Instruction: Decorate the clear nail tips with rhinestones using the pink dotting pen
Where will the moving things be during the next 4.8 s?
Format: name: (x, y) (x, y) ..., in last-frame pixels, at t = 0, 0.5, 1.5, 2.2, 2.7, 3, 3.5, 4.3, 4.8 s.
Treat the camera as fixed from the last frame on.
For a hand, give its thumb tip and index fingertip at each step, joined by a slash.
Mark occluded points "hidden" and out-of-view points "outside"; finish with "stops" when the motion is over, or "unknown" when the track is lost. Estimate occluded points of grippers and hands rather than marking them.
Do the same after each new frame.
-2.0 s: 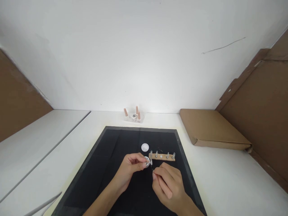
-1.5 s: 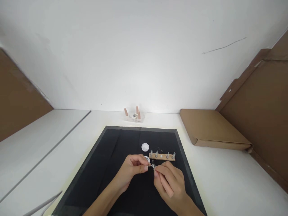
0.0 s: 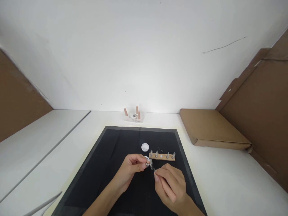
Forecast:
pink nail art pen: (166, 187) (168, 189) (164, 193) (173, 183) (165, 187) (163, 188) (160, 189) (163, 187) (164, 190)
clear nail tip on metal peg: (151, 164) (151, 165) (149, 167) (148, 169) (147, 170) (146, 170) (145, 167) (148, 170) (149, 169)
right hand: (159, 174)/(155, 176) (161, 177)/(156, 177) (156, 181)/(151, 182) (165, 174)/(161, 177) (157, 179)/(153, 179) (154, 180)/(151, 182) (152, 183)/(149, 185) (156, 176)/(152, 177) (157, 180)/(152, 183)

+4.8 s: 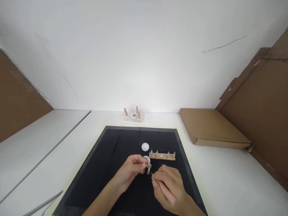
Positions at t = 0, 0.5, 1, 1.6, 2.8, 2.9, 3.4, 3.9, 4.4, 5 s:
pink nail art pen: (164, 190) (165, 186) (164, 187) (164, 193) (165, 187) (164, 187) (164, 194) (163, 185) (168, 181) (166, 185)
right hand: (157, 180)/(152, 183) (158, 175)/(153, 175) (157, 176)/(153, 175) (157, 181)/(153, 186) (158, 176)/(154, 175) (157, 174)/(154, 174) (156, 181)/(152, 185) (156, 174)/(152, 179) (160, 173)/(157, 174) (157, 177)/(154, 182)

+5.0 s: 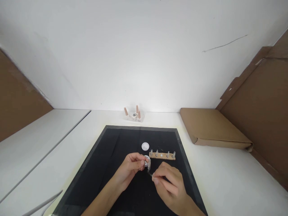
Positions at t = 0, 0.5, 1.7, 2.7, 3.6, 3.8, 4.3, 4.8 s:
pink nail art pen: (166, 184) (169, 180) (161, 195) (165, 186) (161, 178) (162, 176) (164, 180) (164, 176)
clear nail tip on metal peg: (149, 165) (148, 168) (147, 156) (147, 160) (149, 163) stops
left hand: (146, 162)/(144, 160) (147, 164)/(146, 162) (147, 157)/(147, 155) (149, 165)/(146, 160) stops
right hand: (157, 176)/(154, 181) (160, 173)/(158, 174) (152, 187)/(150, 192) (158, 180)/(155, 178) (155, 175)/(152, 174) (157, 171)/(154, 172) (158, 175)/(156, 177) (158, 170)/(156, 173)

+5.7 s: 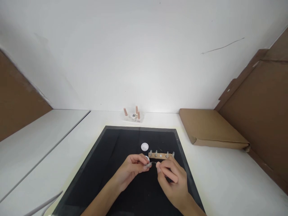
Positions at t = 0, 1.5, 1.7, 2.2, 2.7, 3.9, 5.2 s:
pink nail art pen: (167, 172) (163, 180) (161, 178) (167, 176) (170, 168) (160, 161) (170, 149)
small white jar: (147, 160) (146, 161) (146, 161) (146, 162) hidden (142, 164) (146, 164)
clear nail tip on metal peg: (149, 165) (148, 167) (147, 168) (146, 168) (140, 164) (146, 162) (162, 152)
left hand: (149, 169)/(147, 164) (149, 169)/(146, 164) (149, 169)/(145, 165) (148, 169)/(145, 164) (147, 167)/(146, 162) (147, 174)/(143, 164) (148, 163)/(146, 161)
right hand: (160, 166)/(160, 172) (157, 177)/(156, 182) (155, 175)/(153, 179) (160, 171)/(160, 178) (164, 163)/(162, 165) (145, 170)/(150, 159) (165, 153)/(162, 148)

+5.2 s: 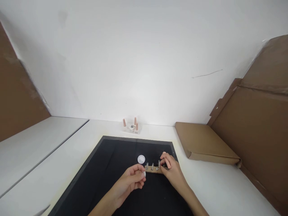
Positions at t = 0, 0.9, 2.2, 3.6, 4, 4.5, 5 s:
pink nail art pen: (167, 161) (163, 164) (165, 161) (162, 157) (161, 157) (160, 160) (159, 160)
small white jar: (144, 174) (145, 173) (144, 174) (138, 167) stops
clear nail tip on metal peg: (159, 164) (158, 166) (159, 166) (158, 168) (156, 170) (156, 173) (156, 174)
clear nail tip on metal peg: (147, 166) (147, 166) (147, 166) (148, 165) (145, 169) (145, 171) (145, 173)
wooden nail tip rack: (158, 170) (158, 170) (158, 170) (157, 171) (156, 174) (156, 177) (156, 178)
left hand: (147, 173)/(145, 172) (147, 172)/(145, 172) (145, 170)/(143, 163) (139, 167)/(141, 156) (141, 172)/(144, 165) (142, 173)/(144, 171) (143, 173)/(145, 176)
right hand: (162, 165)/(160, 160) (163, 168)/(156, 164) (164, 172)/(159, 161) (167, 174)/(158, 165) (165, 177)/(157, 167) (164, 180)/(157, 170) (164, 180)/(157, 171)

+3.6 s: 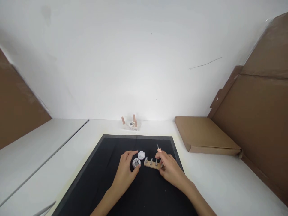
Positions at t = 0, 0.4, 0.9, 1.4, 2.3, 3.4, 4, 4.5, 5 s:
pink nail art pen: (160, 152) (159, 153) (158, 155) stops
clear nail tip on metal peg: (157, 163) (155, 165) (154, 167) stops
clear nail tip on metal peg: (146, 160) (144, 164) (144, 166) (143, 168) (142, 166) (142, 166) (144, 168) stops
wooden nail tip rack: (156, 166) (154, 169) (154, 171) stops
left hand: (137, 163)/(139, 152) (140, 168)/(142, 160) (141, 168)/(143, 166) (141, 169)/(143, 171) (141, 166)/(143, 169) (138, 163)/(142, 164) (141, 165)/(144, 168) (140, 167)/(143, 170) (139, 168)/(139, 172)
right hand: (165, 168)/(156, 160) (163, 171)/(155, 162) (162, 174)/(155, 165) (163, 174)/(155, 165) (164, 174)/(154, 167) (163, 173)/(153, 167) (163, 173)/(153, 165) (163, 174)/(153, 166) (163, 174)/(155, 166)

